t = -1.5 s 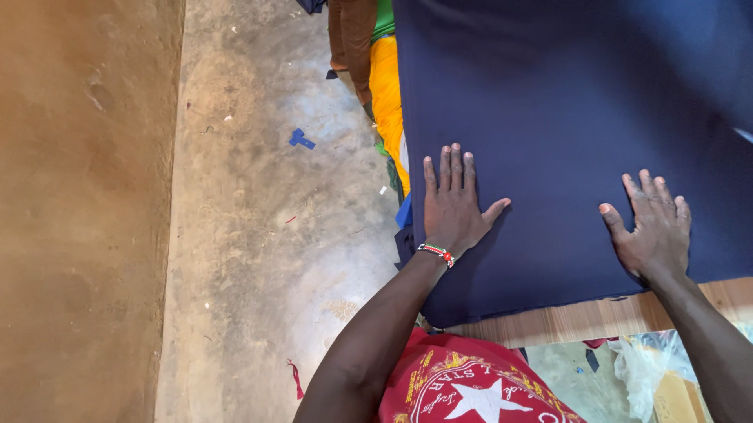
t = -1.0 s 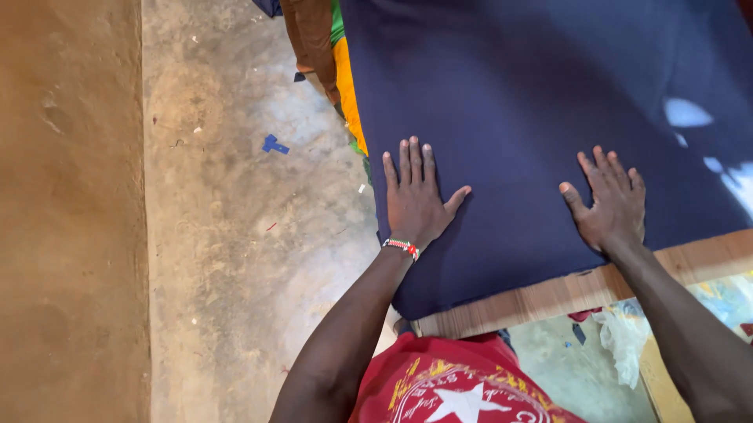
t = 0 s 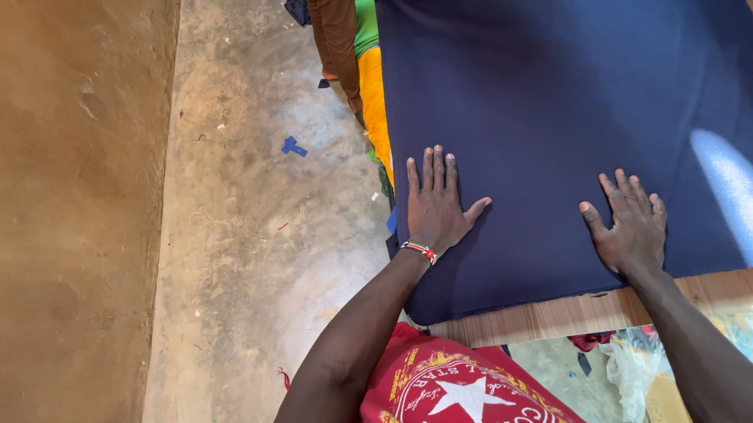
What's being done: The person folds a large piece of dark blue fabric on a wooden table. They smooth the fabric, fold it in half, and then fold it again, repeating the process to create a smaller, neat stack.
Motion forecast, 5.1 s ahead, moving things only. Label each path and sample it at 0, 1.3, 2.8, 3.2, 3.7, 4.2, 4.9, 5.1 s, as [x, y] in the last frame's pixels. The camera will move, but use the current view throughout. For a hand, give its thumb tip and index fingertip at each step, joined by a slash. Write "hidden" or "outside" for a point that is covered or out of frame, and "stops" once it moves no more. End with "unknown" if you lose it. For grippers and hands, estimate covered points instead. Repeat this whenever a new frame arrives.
left hand: [491, 198]/[451, 154] [492, 198]/[452, 153] [495, 198]/[453, 157] [493, 198]/[452, 157] [490, 199]/[452, 158] [484, 197]/[448, 154] [446, 164]/[424, 124] [486, 175]/[467, 126]
right hand: [585, 204]/[604, 175] [636, 229]/[698, 225] [545, 218]/[593, 200] stops

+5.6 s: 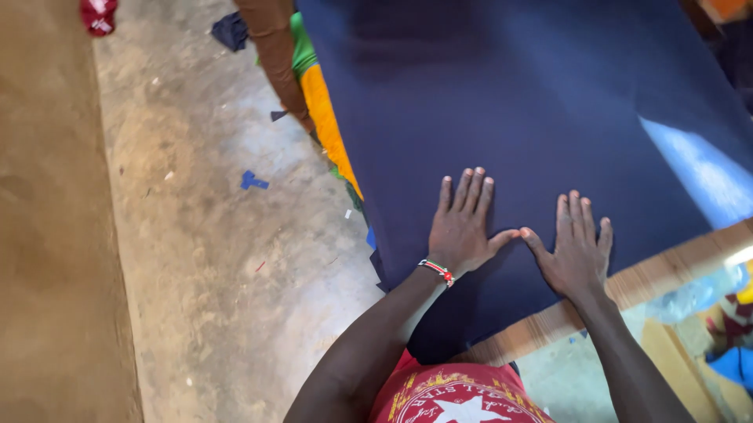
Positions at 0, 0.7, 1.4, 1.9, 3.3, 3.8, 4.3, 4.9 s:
left hand: [520, 234]/[490, 179] [525, 232]/[494, 181] [526, 232]/[495, 181] [526, 232]/[495, 182] [524, 232]/[494, 181] [515, 228]/[494, 187] [537, 295]/[524, 248] [541, 315]/[530, 252]
right hand: [525, 233]/[564, 197] [538, 221]/[578, 198] [594, 231]/[636, 215] [605, 231]/[655, 219] [595, 225]/[650, 218] stops

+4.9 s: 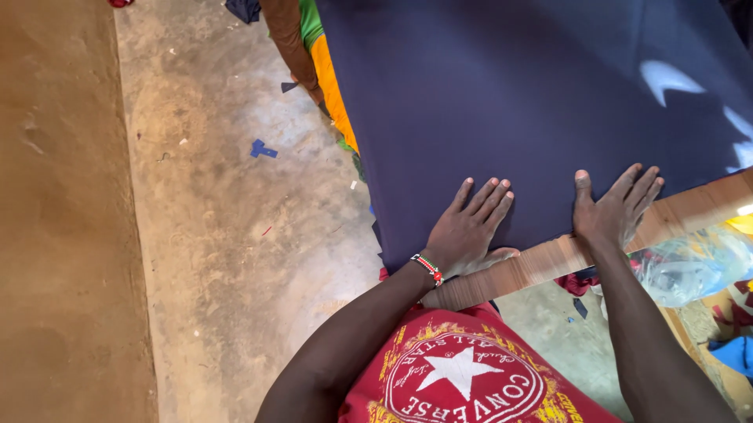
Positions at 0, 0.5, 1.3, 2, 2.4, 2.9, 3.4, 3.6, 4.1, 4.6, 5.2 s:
dark blue fabric sheet: hidden hidden hidden hidden [135, 123] [135, 123] [242, 237] [214, 239] [225, 278] [198, 226] [208, 220]
left hand: [519, 254]/[512, 193] [515, 256]/[509, 196] [522, 255]/[514, 197] [316, 272]/[325, 266] [226, 332]/[237, 325] [148, 311]/[169, 295] [185, 319]/[203, 265] [243, 340]/[248, 294] [223, 303]/[220, 294] [274, 338]/[273, 320] [216, 309]/[235, 312]
right hand: [583, 172]/[642, 168] [582, 174]/[642, 170] [595, 202]/[645, 184] [542, 247]/[539, 242] [313, 245]/[315, 238] [284, 226]/[285, 218] [297, 246]/[279, 236] [304, 253]/[283, 251] [302, 292]/[304, 284] [278, 265]/[276, 262] [283, 242]/[283, 231]

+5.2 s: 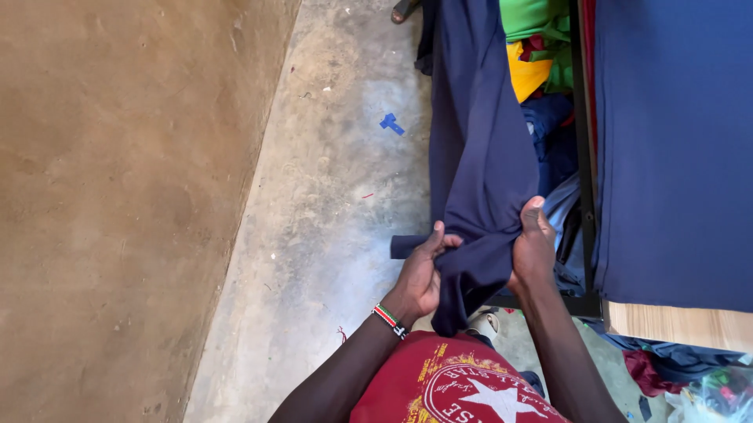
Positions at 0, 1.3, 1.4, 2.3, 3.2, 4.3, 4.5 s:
dark blue fabric sheet: [480, 153] [427, 110] [431, 118] [443, 101] [399, 140] [479, 145] [470, 139]
left hand: [450, 231]/[459, 242] [475, 242]/[472, 229] [478, 236]/[473, 227] [372, 191]/[373, 211] [436, 190]/[435, 198] [467, 214]/[458, 230] [486, 219]/[484, 228]
right hand: [537, 199]/[521, 191] [463, 187]/[457, 189] [457, 188]/[459, 194] [539, 191]/[530, 190] [473, 250]/[465, 239] [531, 233]/[530, 232] [498, 231]/[501, 225]

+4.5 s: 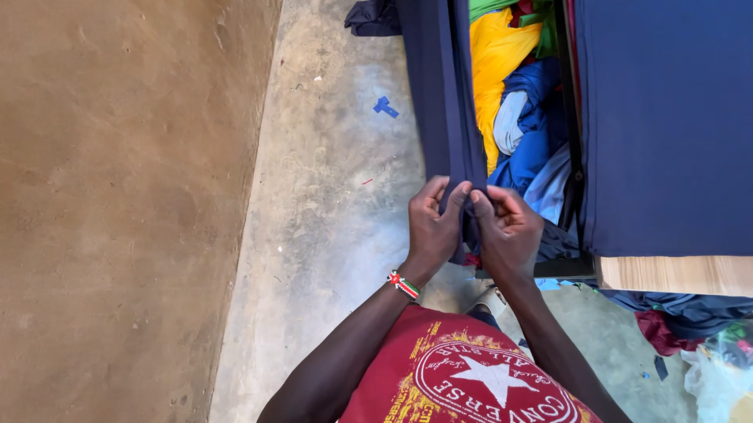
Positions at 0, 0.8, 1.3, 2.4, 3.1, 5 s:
dark blue fabric sheet: [445, 106] [457, 100] [452, 93] [415, 93] [393, 92] [290, 34]
left hand: [467, 185]/[466, 194] [472, 204]/[472, 204] [465, 199]/[465, 199] [435, 197]/[429, 205] [406, 214]/[404, 220] unknown
right hand: [480, 195]/[483, 190] [485, 213]/[490, 204] [476, 213]/[479, 204] [433, 227]/[433, 218] [473, 235]/[469, 225] [425, 126]/[420, 131]

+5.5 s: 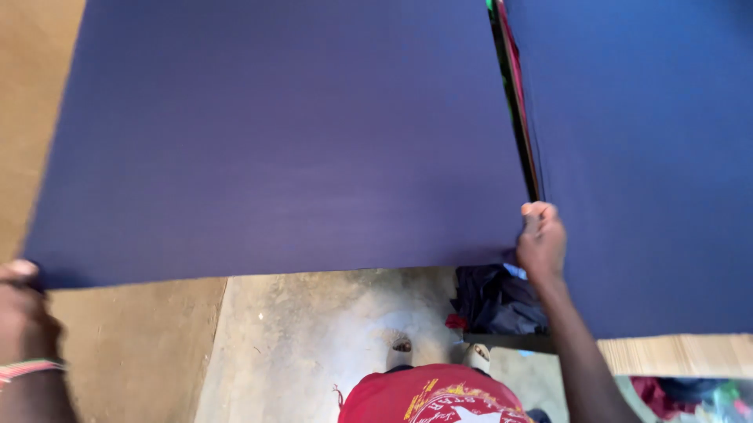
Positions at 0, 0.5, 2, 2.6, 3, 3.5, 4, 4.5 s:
dark blue fabric sheet: [288, 129] [416, 118] [667, 174] [747, 192] [750, 188] [749, 190] [748, 202] outside
left hand: [31, 265]/[36, 271] [224, 279]/[222, 281] [430, 274]/[428, 274] [508, 291]/[507, 297] [518, 299]/[517, 305] [515, 301]/[512, 307] [518, 308]/[515, 315] [533, 317]/[529, 321]
right hand: [530, 209]/[528, 210] [657, 220]/[650, 223] outside outside outside outside outside outside

